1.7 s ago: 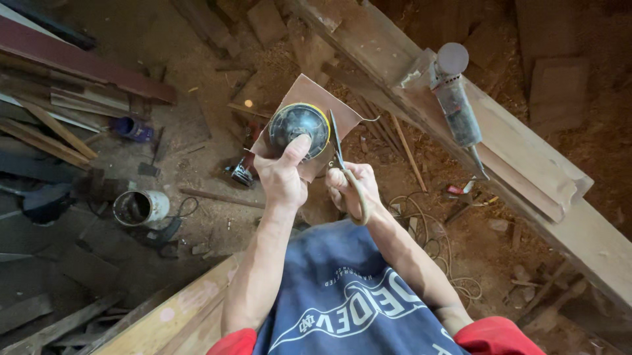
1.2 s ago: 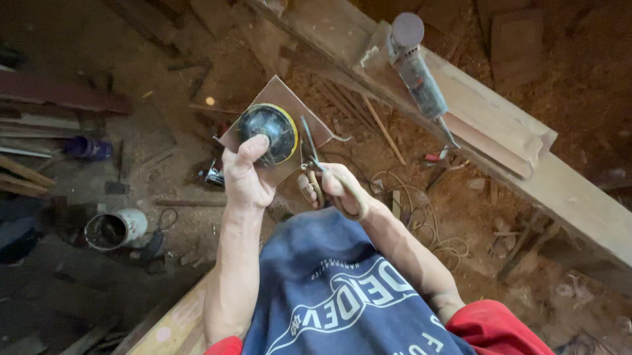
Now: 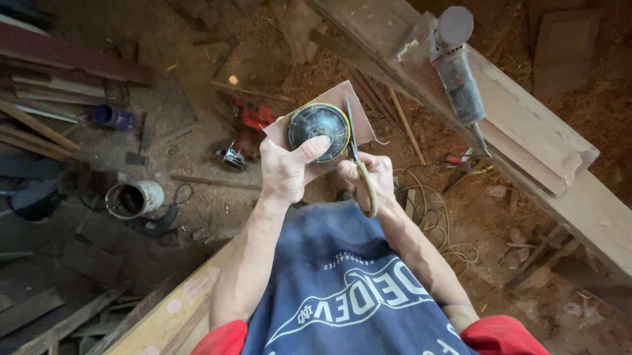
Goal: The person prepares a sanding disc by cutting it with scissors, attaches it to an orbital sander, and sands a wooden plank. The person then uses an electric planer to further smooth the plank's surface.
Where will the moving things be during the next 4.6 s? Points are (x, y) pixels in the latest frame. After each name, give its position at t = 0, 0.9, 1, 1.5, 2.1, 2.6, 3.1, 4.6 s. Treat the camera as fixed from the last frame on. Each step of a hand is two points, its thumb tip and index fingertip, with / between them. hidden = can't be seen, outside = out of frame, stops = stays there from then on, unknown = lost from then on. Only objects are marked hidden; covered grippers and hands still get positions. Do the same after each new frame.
yellow-rimmed sanding pad with sandpaper: (319, 131) (327, 131) (323, 131) (336, 144) (333, 152) (324, 155) (315, 124) (289, 132)
large scissors: (357, 162) (364, 163) (364, 162) (371, 166) (368, 169) (392, 122) (363, 128) (335, 158)
left hand: (324, 138)/(319, 113) (332, 141)/(334, 114) (329, 141)/(328, 112) (343, 158)/(348, 129) (331, 169)/(343, 147) (323, 174)/(334, 147) (316, 127)/(307, 104) (289, 143)/(294, 128)
right hand: (340, 164)/(345, 175) (341, 168)/(366, 179) (344, 173)/(357, 178) (359, 182)/(358, 175) (352, 187)/(353, 176) (370, 152)/(374, 134) (344, 132)/(343, 141) (328, 181)/(316, 162)

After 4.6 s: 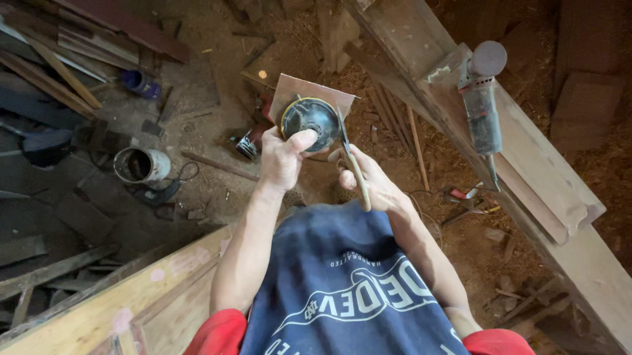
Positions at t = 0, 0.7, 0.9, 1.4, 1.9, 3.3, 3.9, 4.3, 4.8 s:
yellow-rimmed sanding pad with sandpaper: (310, 124) (319, 137) (320, 133) (317, 145) (330, 142) (307, 136) (300, 178) (263, 193) (215, 207)
large scissors: (350, 158) (356, 166) (356, 160) (360, 168) (370, 165) (377, 175) (348, 182) (319, 188) (271, 198)
left hand: (309, 134)/(316, 121) (324, 146)/(328, 137) (322, 143)/(327, 135) (325, 161)/(330, 145) (329, 152)/(334, 135) (320, 145)/(315, 127) (308, 182)/(298, 162) (269, 201)/(268, 178) (227, 221)/(228, 191)
right hand: (339, 178)/(330, 159) (336, 171)/(339, 171) (335, 168)/(339, 168) (340, 182)/(346, 178) (347, 180)/(364, 186) (390, 183)/(362, 188) (353, 201)/(343, 199) (303, 214)/(311, 198) (256, 219)/(266, 201)

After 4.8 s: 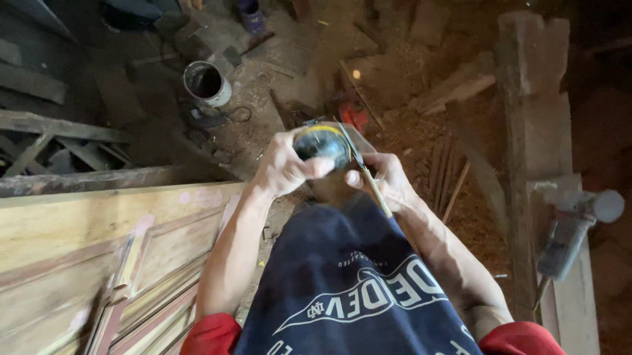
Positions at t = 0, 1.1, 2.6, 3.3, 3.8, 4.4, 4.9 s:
yellow-rimmed sanding pad with sandpaper: (322, 147) (286, 164) (288, 159) (298, 159) (306, 187) (225, 166) (256, 192)
large scissors: (362, 168) (328, 164) (332, 164) (345, 162) (339, 183) (322, 104) (233, 150)
left hand: (333, 165)/(336, 140) (292, 180)/(289, 154) (299, 168)/(287, 146) (301, 171)/(301, 155) (306, 191)/(298, 173) (224, 170)/(228, 153) (250, 189)/(245, 188)
right hand: (346, 178)/(346, 167) (319, 184)/(328, 167) (332, 191)/(328, 164) (338, 180)/(344, 175) (328, 188)/(321, 175) (316, 124)/(308, 121) (230, 155)/(237, 152)

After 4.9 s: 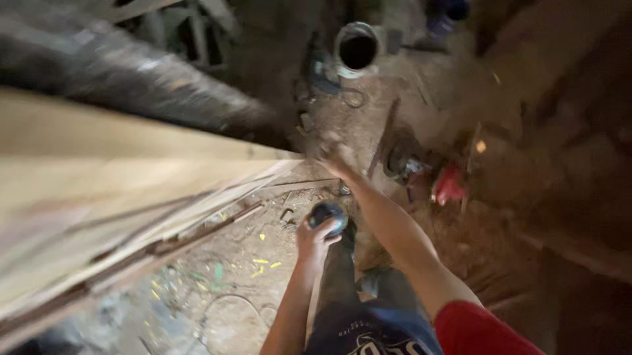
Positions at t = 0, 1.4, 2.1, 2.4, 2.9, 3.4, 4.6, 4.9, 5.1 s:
yellow-rimmed sanding pad with sandpaper: (328, 217) outside stops
left hand: (333, 222)/(322, 209) outside/(581, 336) outside outside outside outside outside outside outside
right hand: (316, 154)/(322, 152) outside outside outside outside outside outside outside outside

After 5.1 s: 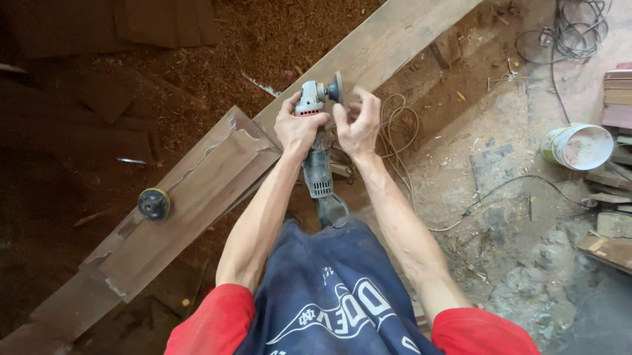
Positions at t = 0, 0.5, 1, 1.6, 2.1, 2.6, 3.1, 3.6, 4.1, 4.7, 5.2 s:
yellow-rimmed sanding pad with sandpaper: (154, 203) (154, 203) (154, 203) (121, 209) (185, 204) (160, 210) (147, 204) (155, 197) (136, 212) (153, 191) (199, 127)
grey and red electric sander: (314, 138) (321, 134) (265, 171) (193, 289) (198, 258) (179, 263) (173, 258) (179, 256) (174, 254) (190, 234) (241, 153)
black sanding pad with worn disc: (336, 89) (346, 80) (357, 57) (366, 66) stops
left hand: (326, 114)/(300, 93) (332, 110)/(303, 94) (256, 152)/(226, 141) (173, 284)/(156, 289) (195, 245)/(161, 237) (181, 246)/(137, 248) (176, 240)/(129, 251) (179, 237)/(133, 247) (172, 237)/(130, 248) (183, 218)/(144, 229) (297, 199)/(270, 184)
right hand: (339, 107)/(351, 99) (347, 100)/(355, 89) (349, 71)/(355, 65) (121, 208)/(108, 203) (185, 192)/(179, 188) (164, 205)/(154, 194) (158, 201)/(151, 193) (163, 193)/(161, 193) (164, 153)/(174, 188) (196, 228)/(190, 210) (238, 150)/(236, 149)

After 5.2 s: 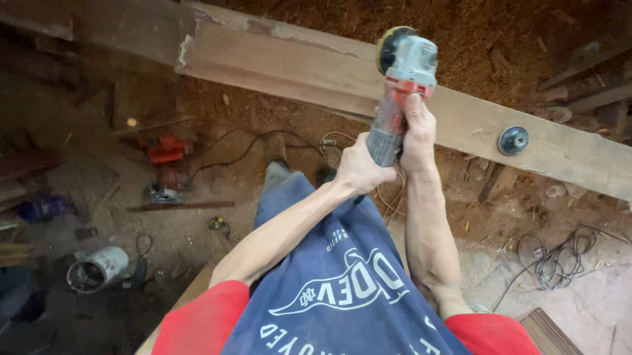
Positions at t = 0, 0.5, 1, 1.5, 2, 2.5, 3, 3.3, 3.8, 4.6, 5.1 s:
yellow-rimmed sanding pad with sandpaper: (394, 49) (380, 74) (322, 88) (427, 103) (316, 73) (301, 65) (293, 74) (388, 102) (269, 67) (433, 95) (451, 106)
grey and red electric sander: (400, 101) (384, 116) (327, 126) (425, 143) (324, 112) (312, 104) (306, 113) (388, 140) (281, 105) (433, 136) (451, 150)
raised wooden panel: (301, 64) (301, 64) (301, 64) (301, 64) (301, 64) (301, 64) (301, 64) (301, 64) (301, 64) (359, 71) (288, 55)
left hand: (394, 174)/(375, 141) (383, 180)/(363, 152) (286, 110)/(258, 82) (285, 115)/(257, 82) (275, 111)/(247, 78) (240, 115)/(228, 104) (253, 123)/(235, 113) (263, 116)/(236, 99) (248, 140)/(237, 129) (357, 133)/(366, 72) (290, 118)/(312, 66)
right hand: (417, 99)/(396, 93) (375, 109)/(380, 104) (313, 132)/(340, 105) (411, 134)/(432, 127) (314, 122)/(339, 96) (296, 109)/(320, 91) (289, 117)/(315, 97) (372, 131)/(394, 118) (269, 114)/(295, 82) (419, 130)/(444, 119) (437, 146)/(453, 132)

